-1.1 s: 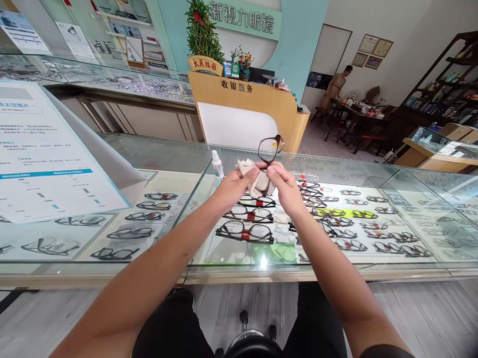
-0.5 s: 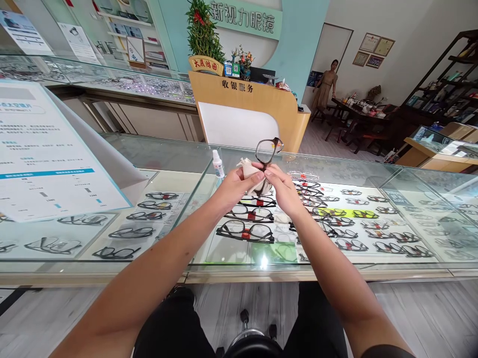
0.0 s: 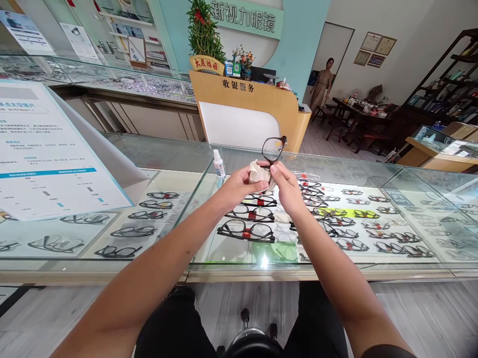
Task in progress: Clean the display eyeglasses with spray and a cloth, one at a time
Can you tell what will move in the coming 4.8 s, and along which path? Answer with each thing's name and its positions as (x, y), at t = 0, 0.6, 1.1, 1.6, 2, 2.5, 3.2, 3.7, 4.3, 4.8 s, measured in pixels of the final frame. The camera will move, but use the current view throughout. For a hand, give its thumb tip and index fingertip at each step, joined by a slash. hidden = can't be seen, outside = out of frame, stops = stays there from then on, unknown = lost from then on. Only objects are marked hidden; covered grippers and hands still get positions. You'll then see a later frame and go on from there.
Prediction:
dark-framed eyeglasses: (269, 164) (268, 164) (272, 162) (268, 165) (270, 164) (268, 165) (272, 163) (269, 166) (292, 155) (292, 154)
beige cleaning cloth: (258, 175) (253, 172) (258, 173) (253, 172) (254, 173) (253, 171) (259, 173) (252, 172) (222, 156) (204, 198)
left hand: (271, 183)/(270, 165) (268, 173)/(265, 167) (267, 173)/(272, 165) (265, 171)/(266, 167) (262, 167)/(269, 166) (268, 177)/(267, 166) (270, 180)/(263, 179) (258, 163)/(265, 169) (228, 143)/(219, 149) (225, 195)/(203, 190)
right hand: (270, 165)/(269, 181) (267, 167)/(262, 182) (273, 162)/(260, 169) (267, 167)/(264, 184) (270, 165)/(264, 178) (268, 167)/(266, 183) (272, 164)/(267, 180) (267, 169)/(264, 187) (293, 156)/(279, 159) (294, 156)/(280, 160)

